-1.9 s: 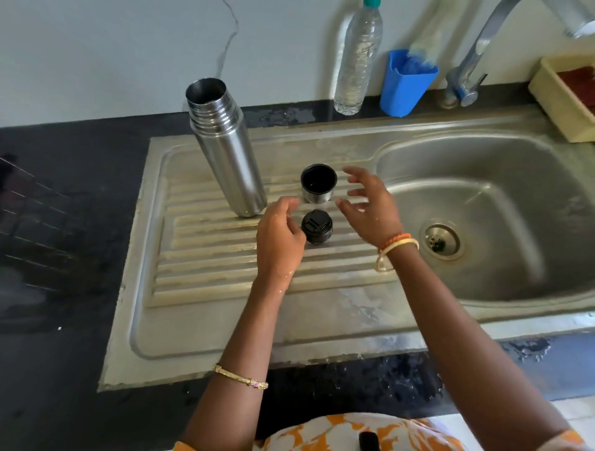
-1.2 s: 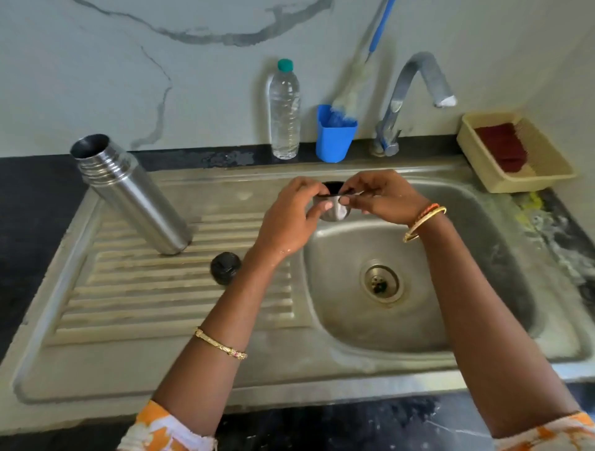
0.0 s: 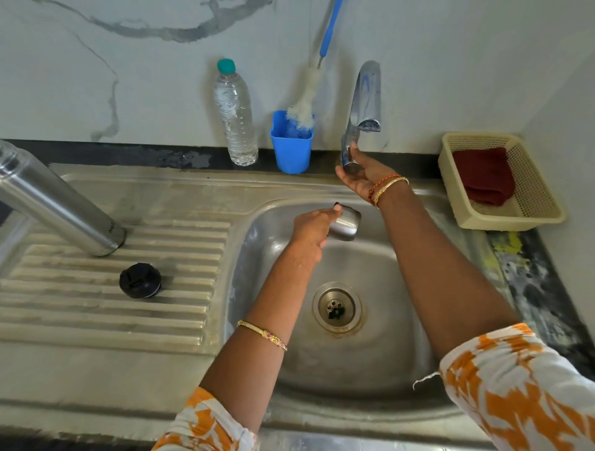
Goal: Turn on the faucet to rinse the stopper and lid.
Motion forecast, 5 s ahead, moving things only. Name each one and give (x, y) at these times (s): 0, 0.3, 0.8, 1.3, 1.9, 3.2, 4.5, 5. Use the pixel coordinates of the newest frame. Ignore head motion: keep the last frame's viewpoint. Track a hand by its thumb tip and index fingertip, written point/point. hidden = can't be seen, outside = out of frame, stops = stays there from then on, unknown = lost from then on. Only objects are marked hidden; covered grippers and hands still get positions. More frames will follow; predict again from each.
small steel cup lid with black lining: (345, 222) (346, 224) (336, 226) (335, 215) (345, 209) (325, 206) (332, 220) (339, 226)
left hand: (341, 206)/(339, 211) (344, 208)/(337, 213) (333, 217)/(339, 216) (329, 213)/(336, 208) (335, 222)/(346, 209) (317, 208)/(329, 204) (339, 240)/(319, 204) (334, 204)/(338, 211)
right hand: (349, 144)/(344, 155) (346, 147)/(343, 160) (330, 243)/(332, 213) (325, 236)/(331, 211) (338, 241)/(332, 224) (331, 213)/(329, 187) (346, 210)/(335, 217) (357, 216)/(354, 227)

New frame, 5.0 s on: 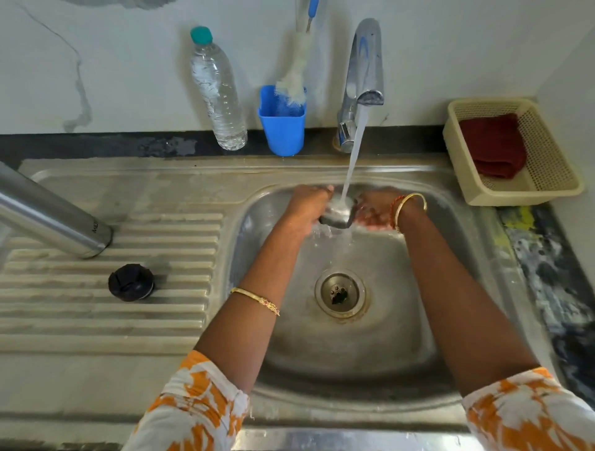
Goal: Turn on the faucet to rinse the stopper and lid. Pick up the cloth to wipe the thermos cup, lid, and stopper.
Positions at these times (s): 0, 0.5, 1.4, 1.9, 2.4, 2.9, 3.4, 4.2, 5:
small steel cup lid with black lining: (338, 211) (347, 210) (328, 259) (163, 234) (140, 227) (143, 227) (137, 226) stops
black thermos stopper: (131, 283) (131, 283) (131, 283) (131, 282) (113, 277) (112, 281) stops
left hand: (332, 187)/(337, 194) (340, 192)/(342, 204) (276, 253)/(272, 268) (134, 287)/(124, 267) (111, 290)/(101, 261) (111, 290)/(103, 267) (96, 291)/(88, 269) (259, 287)/(262, 255) (237, 98)/(200, 61)
right hand: (357, 198)/(354, 210) (346, 120)/(360, 134) (318, 249)/(344, 250) (135, 251)/(174, 222) (131, 250)/(143, 207) (140, 253)/(150, 211) (153, 262)/(157, 250) (271, 293)/(294, 264) (192, 51)/(224, 40)

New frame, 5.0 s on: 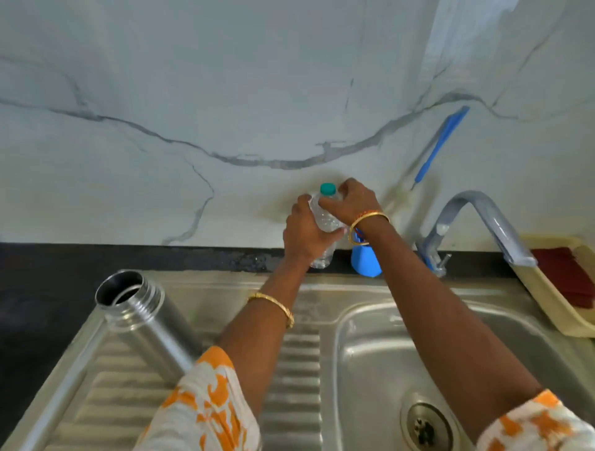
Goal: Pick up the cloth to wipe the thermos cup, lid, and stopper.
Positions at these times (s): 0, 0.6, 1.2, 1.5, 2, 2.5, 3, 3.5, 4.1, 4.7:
red cloth: (564, 274) (564, 274) (564, 274) (564, 274) (550, 264) (554, 259) outside (543, 449) outside outside
left hand: (345, 230)/(311, 200) (341, 222)/(311, 209) (350, 248)/(338, 241) (486, 318)/(495, 328) (582, 302)/(552, 285) (573, 304)/(541, 288) (589, 293)/(571, 272) (492, 422)/(511, 425) outside (311, 437)/outside
right hand: (321, 198)/(338, 189) (309, 203)/(328, 190) (389, 251)/(390, 255) (557, 323)/(562, 329) (542, 294)/(545, 262) (560, 267)/(556, 255) outside (572, 431)/(564, 437) outside (370, 433)/(364, 429)

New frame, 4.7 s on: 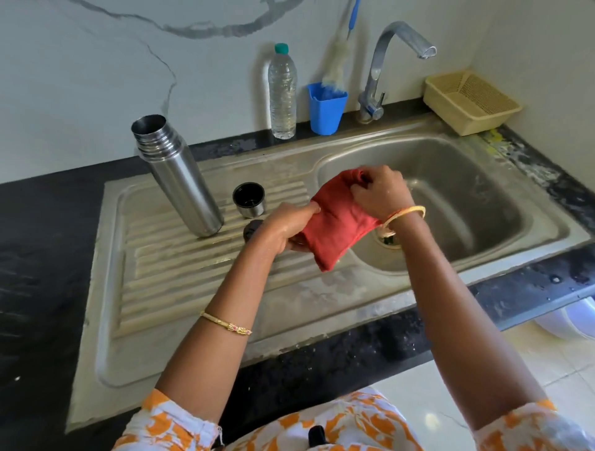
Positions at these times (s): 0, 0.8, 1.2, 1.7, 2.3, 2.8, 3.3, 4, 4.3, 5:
stainless steel thermos flask: (179, 179) (179, 179) (181, 180) (224, 194) (336, 189) (383, 199) (413, 192) (424, 191) (424, 188) (380, 149)
red cloth: (342, 216) (300, 216) (266, 191) (306, 193) (440, 217) (465, 203) (460, 158) (479, 139) (463, 137) (441, 130)
left hand: (321, 208)/(320, 221) (227, 180)/(227, 168) (207, 180)/(150, 149) (245, 153)/(236, 163) (361, 188)/(370, 208) (387, 166)/(392, 185) (436, 178)/(406, 161) (453, 173)/(424, 151) (468, 159)/(422, 141) (410, 144)/(389, 108)
right hand: (357, 185)/(352, 188) (298, 216)/(301, 204) (260, 187)/(266, 180) (302, 187)/(308, 184) (437, 210)/(439, 214) (460, 195)/(460, 200) (462, 178)/(455, 139) (472, 137)/(470, 117) (457, 149)/(458, 111) (428, 131)/(434, 101)

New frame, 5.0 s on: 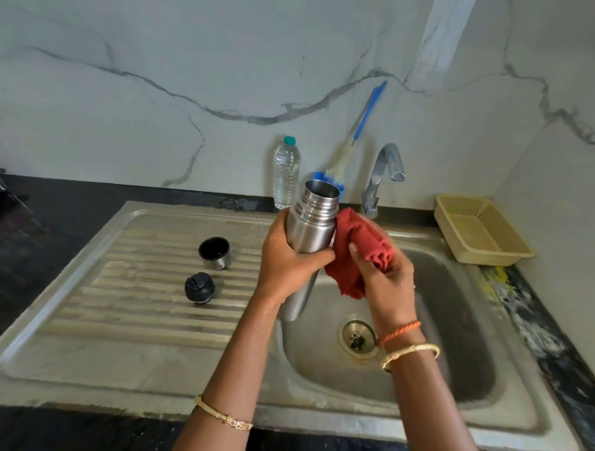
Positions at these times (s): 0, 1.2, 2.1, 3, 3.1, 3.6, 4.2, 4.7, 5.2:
stainless steel thermos flask: (306, 249) (304, 239) (301, 234) (312, 252) (306, 247) (304, 237) (317, 257) (317, 261) (285, 237)
red cloth: (357, 251) (315, 220) (319, 260) (320, 246) (336, 254) (342, 270) (320, 177) (312, 224) (332, 274)
left hand: (333, 254)/(314, 216) (303, 210)/(319, 212) (279, 186)/(315, 200) (290, 200)/(322, 213) (276, 197)/(309, 206) (327, 215)/(304, 219) (295, 207)/(334, 224) (301, 217)/(327, 227) (262, 202)/(290, 209)
right hand: (348, 248)/(356, 223) (305, 220)/(305, 213) (305, 266)/(313, 229) (300, 267)/(317, 209) (311, 284)/(334, 223) (315, 293)/(344, 256) (305, 174)/(312, 174) (297, 229)/(302, 210) (308, 298)/(326, 250)

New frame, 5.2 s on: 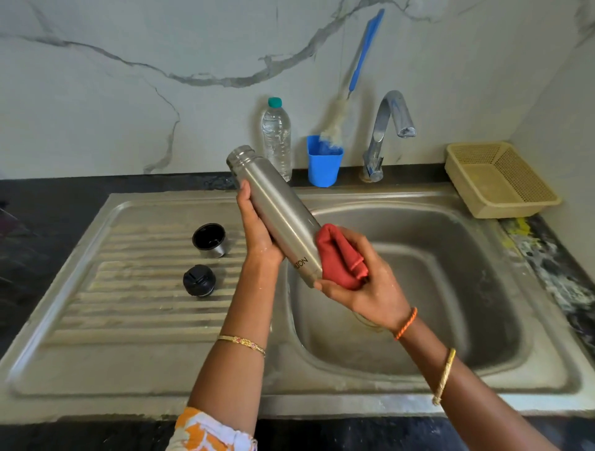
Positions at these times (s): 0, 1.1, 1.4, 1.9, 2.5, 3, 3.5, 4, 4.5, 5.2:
stainless steel thermos flask: (284, 219) (326, 245) (329, 257) (309, 242) (299, 214) (326, 237) (329, 246) (303, 228) (324, 215) (322, 217)
red cloth: (340, 256) (328, 190) (329, 218) (329, 217) (348, 249) (327, 155) (342, 172) (354, 260) (329, 200) (355, 242)
left hand: (251, 182)/(285, 186) (310, 196)/(328, 208) (314, 192)/(339, 205) (270, 188)/(311, 193) (306, 181)/(294, 198) (308, 188)/(339, 208) (313, 200)/(346, 218) (278, 194)/(308, 199) (301, 166)/(335, 177) (296, 165)/(326, 189)
right hand: (316, 286)/(330, 230) (306, 197)/(317, 169) (317, 220)/(328, 188) (313, 224)/(322, 193) (318, 272)/(341, 224) (305, 150)/(306, 150) (321, 169)/(325, 154) (315, 299)/(339, 233) (308, 218)/(318, 165) (339, 236)/(345, 202)

